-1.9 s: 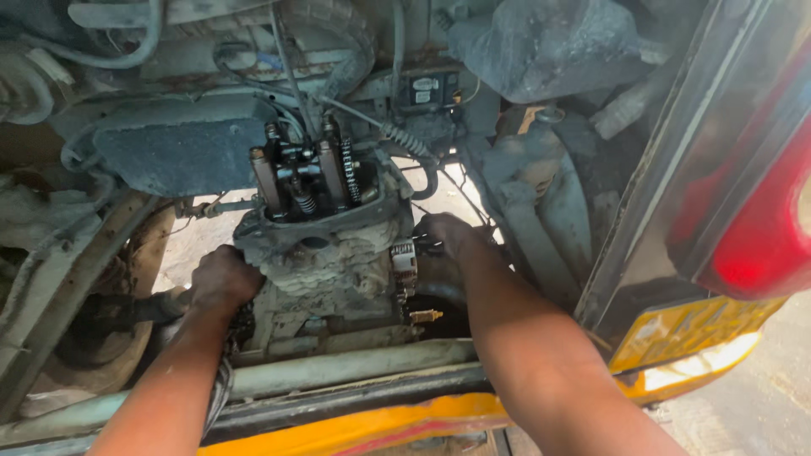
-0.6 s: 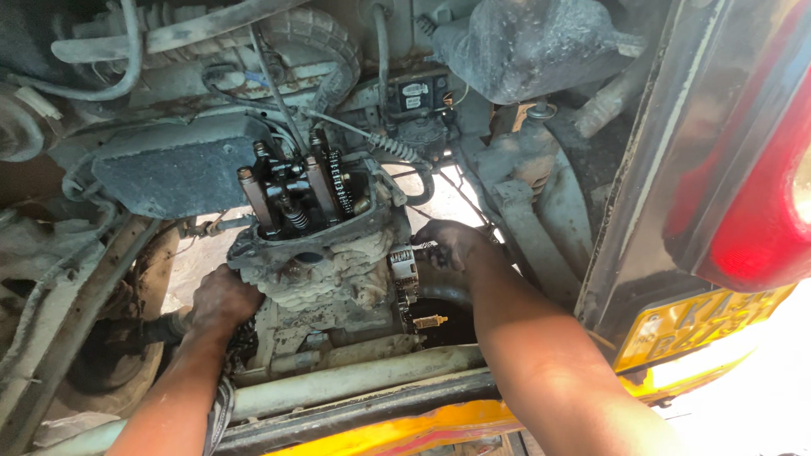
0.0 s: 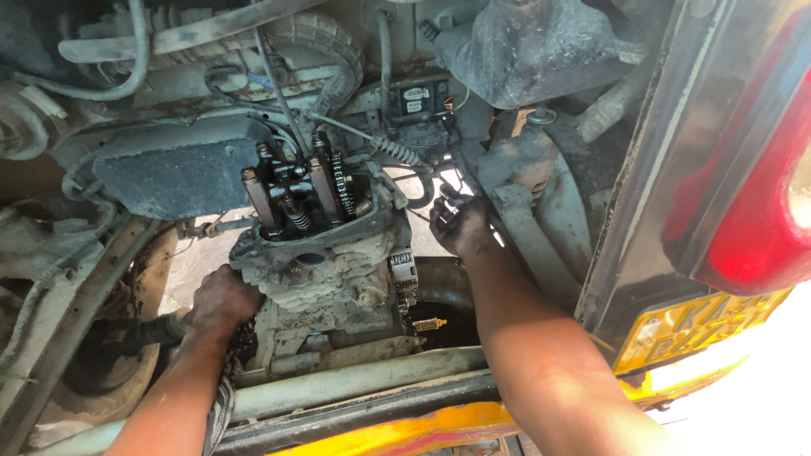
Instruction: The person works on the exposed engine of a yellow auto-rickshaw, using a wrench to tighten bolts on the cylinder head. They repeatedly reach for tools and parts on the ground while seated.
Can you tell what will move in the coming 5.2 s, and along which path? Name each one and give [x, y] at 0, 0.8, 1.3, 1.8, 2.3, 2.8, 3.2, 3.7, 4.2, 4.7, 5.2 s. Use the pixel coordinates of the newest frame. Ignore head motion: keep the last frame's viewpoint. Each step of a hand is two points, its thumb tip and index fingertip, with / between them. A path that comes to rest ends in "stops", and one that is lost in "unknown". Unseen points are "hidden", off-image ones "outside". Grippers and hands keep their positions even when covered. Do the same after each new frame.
black-and-white striped rag: [227, 388] [228, 385] [230, 384] [231, 380] [231, 384] [233, 385] [232, 385] [231, 387] [234, 386] [237, 394] [242, 399]
small metal wrench: [449, 203] [427, 258] [438, 217] [440, 222] [441, 226] [443, 231] [433, 241] [422, 252] [434, 219] hidden hidden
left hand: [258, 287]/[229, 280] [256, 289]/[230, 281] [257, 286]/[234, 280] [260, 289]/[232, 280] [257, 288]/[235, 282] [260, 291]/[237, 284] [259, 289]/[237, 281] [260, 287]/[238, 283] [260, 289]/[238, 282] [269, 289]/[248, 283] [272, 287]/[251, 282]
right hand: [454, 200]/[442, 189] [416, 255]/[415, 263] [438, 203]/[432, 206] [419, 261]/[421, 269] [422, 265]/[429, 268] [446, 211]/[442, 225] [429, 263]/[431, 271] [428, 243]/[428, 244] [440, 209]/[436, 216] [440, 324]/[437, 317] [447, 326]/[443, 318]

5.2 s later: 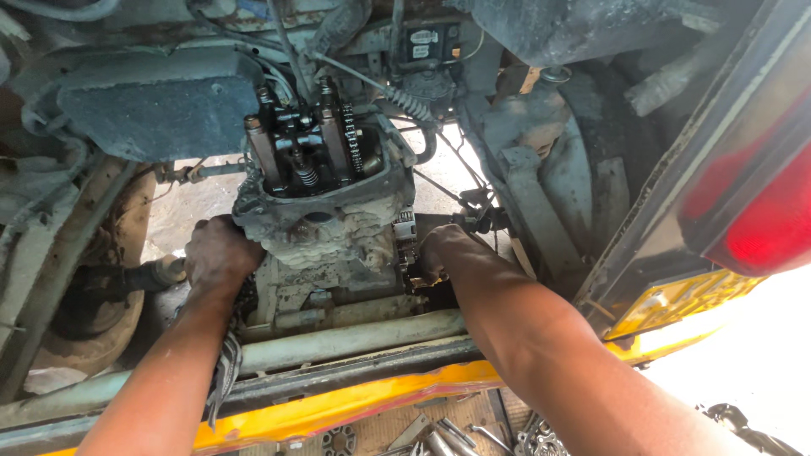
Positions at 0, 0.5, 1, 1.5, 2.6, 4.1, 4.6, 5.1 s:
brass-coloured cylindrical engine part: [422, 280] [431, 245] [436, 187] [478, 334] [561, 407] stops
black-and-white striped rag: [229, 355] [230, 352] [208, 455] outside hidden outside stops
left hand: [257, 240]/[233, 234] [244, 231]/[219, 237] [241, 265]/[231, 252] outside outside/[391, 443] [444, 405]/[441, 400] [442, 379]/[448, 391] [443, 386]/[449, 392]
right hand: [437, 283]/[433, 274] [461, 248]/[466, 240] [451, 227]/[458, 232] [543, 437]/[543, 428] [570, 391]/[569, 385] [470, 407]/[480, 403] [461, 381]/[469, 382] [486, 392]/[489, 388]

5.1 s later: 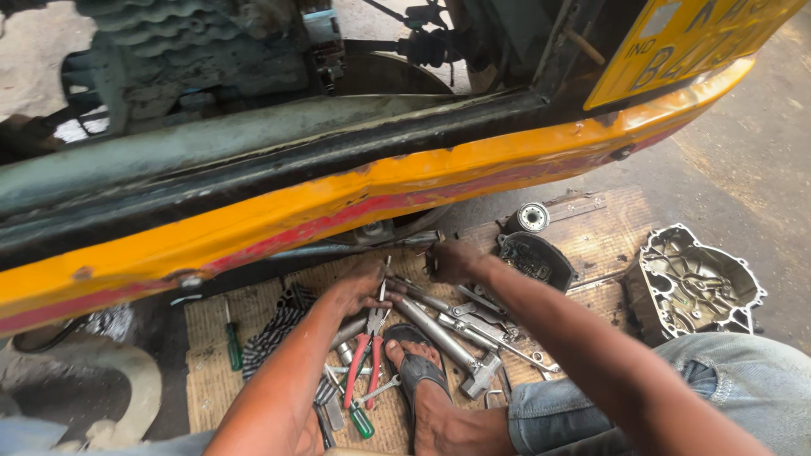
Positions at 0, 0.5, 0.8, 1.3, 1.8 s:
long steel ring spanner: [435, 262] [418, 263] [432, 265] [332, 288] outside
short slim metal tool: [384, 281] [394, 270] [402, 264] [301, 231] [179, 41]
left hand: [389, 268]/[396, 275] [403, 267]/[406, 275] [407, 292]/[406, 286] [266, 304]/[287, 263] [217, 78]/[158, 60]
right hand: [434, 272]/[438, 269] [450, 195]/[440, 204] [465, 209]/[463, 211] [403, 294]/[413, 280] outside

